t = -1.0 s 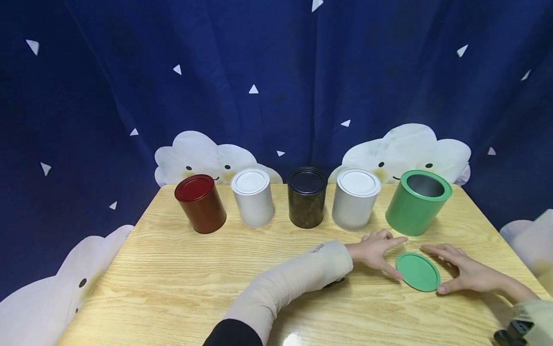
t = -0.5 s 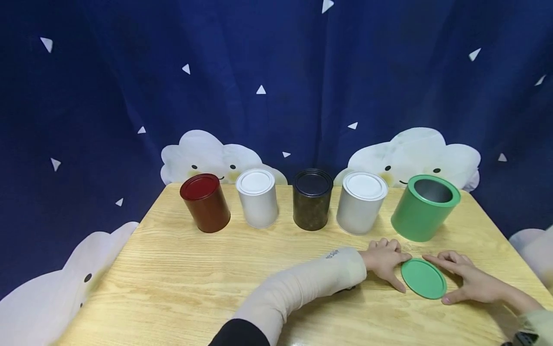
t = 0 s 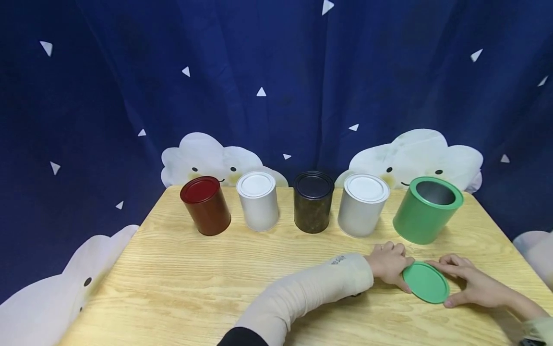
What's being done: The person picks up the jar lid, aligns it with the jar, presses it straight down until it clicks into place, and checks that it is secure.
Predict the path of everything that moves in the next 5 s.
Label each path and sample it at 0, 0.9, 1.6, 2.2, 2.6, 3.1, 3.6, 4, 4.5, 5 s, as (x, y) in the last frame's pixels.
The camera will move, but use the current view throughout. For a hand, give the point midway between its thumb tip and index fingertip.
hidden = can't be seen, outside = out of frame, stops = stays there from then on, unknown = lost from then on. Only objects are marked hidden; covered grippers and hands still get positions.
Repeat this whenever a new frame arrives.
green round jar lid: (426, 282) (438, 258) (443, 229) (442, 209) (443, 199) (442, 195) (438, 192) stops
left hand: (416, 279) (425, 251) (425, 225) (424, 204) (427, 195) (428, 192) (425, 190) stops
right hand: (435, 282) (447, 258) (452, 228) (452, 207) (453, 197) (453, 192) (449, 193) stops

